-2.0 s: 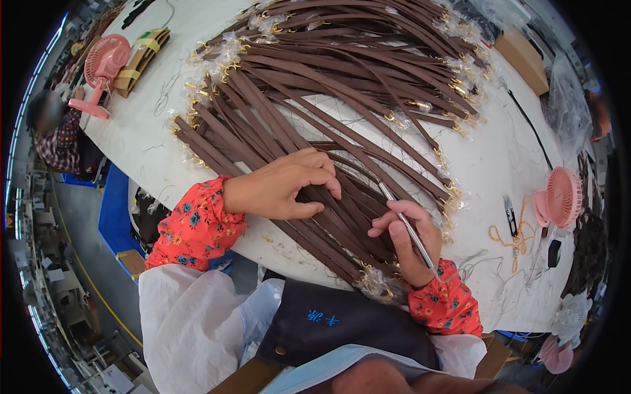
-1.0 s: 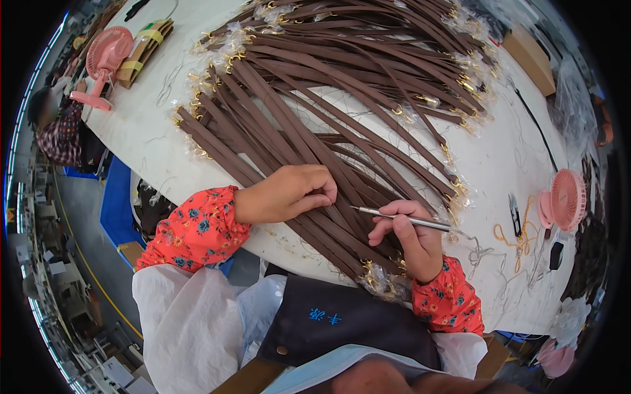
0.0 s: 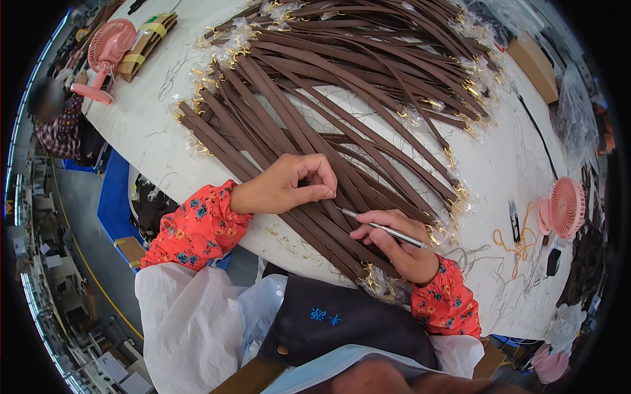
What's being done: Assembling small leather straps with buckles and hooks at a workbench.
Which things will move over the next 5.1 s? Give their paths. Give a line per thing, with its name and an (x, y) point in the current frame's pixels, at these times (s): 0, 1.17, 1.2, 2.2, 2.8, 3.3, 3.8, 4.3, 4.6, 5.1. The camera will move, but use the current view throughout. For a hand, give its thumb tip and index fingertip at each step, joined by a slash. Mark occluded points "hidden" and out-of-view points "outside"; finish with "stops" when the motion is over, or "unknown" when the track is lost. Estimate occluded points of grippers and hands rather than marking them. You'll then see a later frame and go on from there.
corded silver heat pen: (384, 228) (378, 225) (378, 225) (369, 172) (393, 204) (407, 144) (397, 196) (488, 201) (522, 197) (439, 207)
left hand: (330, 191)/(327, 189) (318, 202)/(317, 194) (319, 202)/(317, 193) (332, 188)/(336, 177) (330, 195)/(332, 180) (329, 196)/(332, 181) (333, 198)/(336, 193) (324, 179)/(323, 178) (308, 184)/(304, 179) (315, 173)/(326, 157)
right hand: (372, 234)/(363, 216) (364, 239)/(365, 231) (363, 239)/(365, 231) (346, 194)/(361, 186) (389, 219)/(393, 221) (380, 151)/(394, 162) (384, 215)/(397, 220) (472, 218)/(480, 230) (499, 194)/(505, 198) (425, 213)/(429, 207)

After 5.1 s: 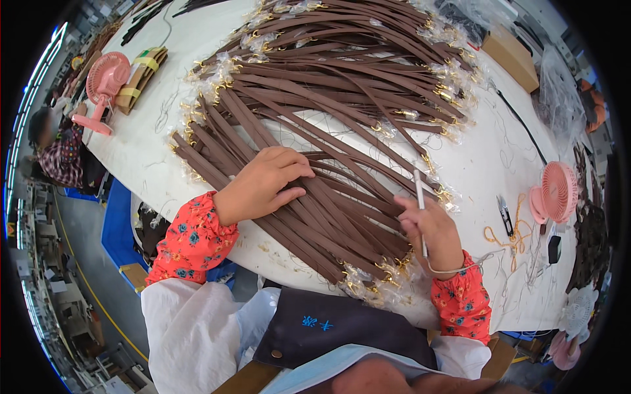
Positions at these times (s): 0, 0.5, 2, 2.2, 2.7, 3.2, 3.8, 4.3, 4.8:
corded silver heat pen: (422, 212) (411, 214) (410, 190) (405, 190) (405, 202) (411, 199) (419, 202) (413, 199) (410, 198)
brown leather strap with gold hooks: (299, 169) (298, 169) (317, 166) (314, 167) (314, 171) (310, 170) (304, 170) stops
left hand: (302, 192)/(310, 176) (283, 209)/(281, 203) (362, 188)/(367, 177) (366, 195)/(369, 184) (364, 193)/(367, 189) (362, 185)/(361, 180) (364, 180)/(358, 180) stops
right hand: (408, 219)/(412, 213) (401, 226)/(401, 223) (395, 202)/(399, 196) (392, 205)/(396, 201) (388, 216)/(394, 211) (391, 213)/(399, 208) (406, 206)/(406, 185) (410, 194)/(394, 191) (408, 194)/(392, 191)

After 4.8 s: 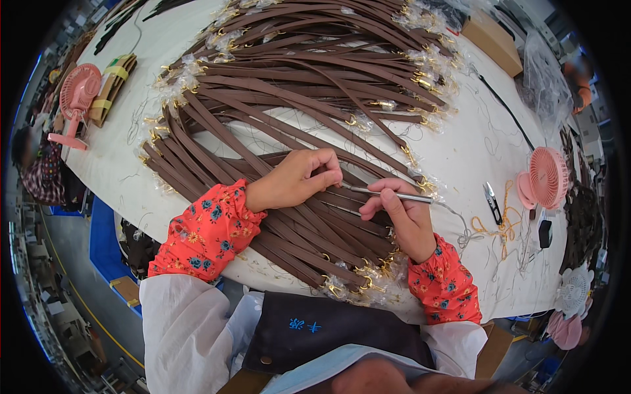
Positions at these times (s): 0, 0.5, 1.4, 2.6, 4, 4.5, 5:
corded silver heat pen: (389, 194) (396, 193) (385, 191) (396, 188) (386, 207) (366, 217) (357, 237)
left hand: (338, 178)/(333, 179) (335, 175)/(334, 170) (333, 188)/(332, 181) (326, 188)/(322, 179) (289, 183)/(296, 169) (287, 230)/(288, 225) (294, 220)/(299, 207)
right hand: (386, 190)/(370, 188) (392, 189)/(374, 187) (375, 201)/(374, 194) (381, 198)/(382, 192) (373, 221)/(366, 207) (363, 230)/(363, 226) (357, 255)/(356, 250)

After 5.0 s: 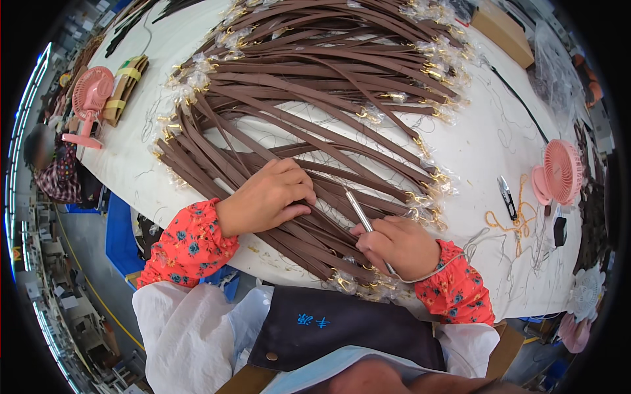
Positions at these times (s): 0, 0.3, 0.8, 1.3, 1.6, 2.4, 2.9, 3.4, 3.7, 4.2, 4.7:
corded silver heat pen: (369, 230) (374, 213) (369, 215) (365, 224) (389, 200) (441, 199) (453, 179) (437, 152) (442, 155) (475, 153) (476, 159)
brown leather strap with gold hooks: (288, 172) (292, 174) (290, 184) (274, 193) (276, 182) (329, 156) (339, 135) (330, 119) (332, 118) (331, 116) (340, 121)
left hand: (306, 212)/(311, 199) (300, 235)/(294, 226) (300, 198)/(304, 186) (281, 197)/(273, 190) (281, 192)/(278, 180) (333, 179)/(358, 155) (353, 239)/(356, 233) (395, 172)/(400, 160) (396, 172)/(406, 148) (404, 183)/(419, 170) (412, 186)/(422, 178)
right hand: (369, 249)/(368, 243) (366, 231)/(368, 222) (369, 239)/(366, 231) (368, 244)/(365, 237) (368, 220)/(380, 213) (426, 207)/(430, 203) (437, 192)/(443, 184) (427, 170)/(432, 162) (429, 170)/(439, 165) (478, 151)/(462, 133) (490, 152)/(471, 153)

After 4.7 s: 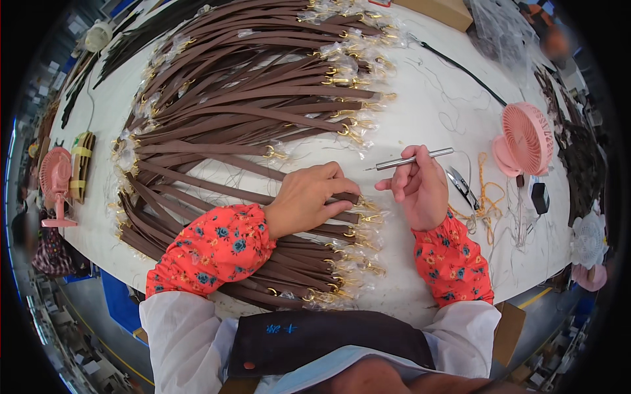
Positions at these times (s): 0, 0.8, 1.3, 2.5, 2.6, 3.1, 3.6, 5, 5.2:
corded silver heat pen: (412, 160) (396, 183) (394, 183) (393, 186) (391, 187) (389, 189) (388, 189) (401, 180) (400, 177)
left hand: (347, 206)/(355, 195) (334, 202)/(334, 200) (336, 210)/(333, 206) (334, 206)/(332, 198) (333, 207)/(330, 202) (330, 210)/(327, 206) (330, 210)/(327, 207) (332, 200)/(329, 194) (333, 203)/(327, 193)
right hand: (428, 147)/(404, 154) (400, 172)/(381, 185) (395, 174)/(377, 186) (395, 176)/(376, 189) (392, 178)/(374, 192) (389, 180)/(370, 194) (389, 180)/(369, 197) (400, 174)/(387, 180) (402, 173)/(385, 174)

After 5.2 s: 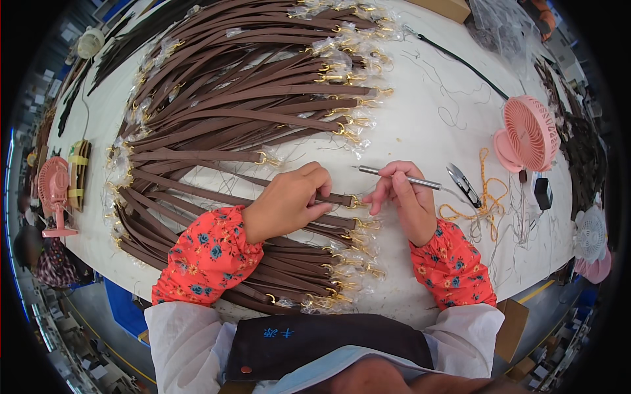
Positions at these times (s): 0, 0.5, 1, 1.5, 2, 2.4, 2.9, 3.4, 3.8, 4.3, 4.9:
corded silver heat pen: (398, 177) (397, 182) (390, 188) (393, 184) (386, 187) (387, 188) (391, 184) (395, 181) (397, 179) (389, 187) (381, 190)
left hand: (330, 205)/(323, 195) (334, 204)/(334, 200) (330, 202)/(327, 195) (335, 193)/(334, 187) (329, 204)/(325, 202) (330, 206)/(326, 202) (329, 208)/(325, 204) (331, 208)/(334, 198) (323, 216)/(330, 207) (328, 208)/(327, 203) (326, 206)/(327, 202)
right hand: (400, 173)/(382, 174) (405, 169)/(381, 179) (391, 179)/(371, 193) (401, 171)/(379, 183) (387, 181)/(368, 190) (387, 180)/(368, 190) unknown

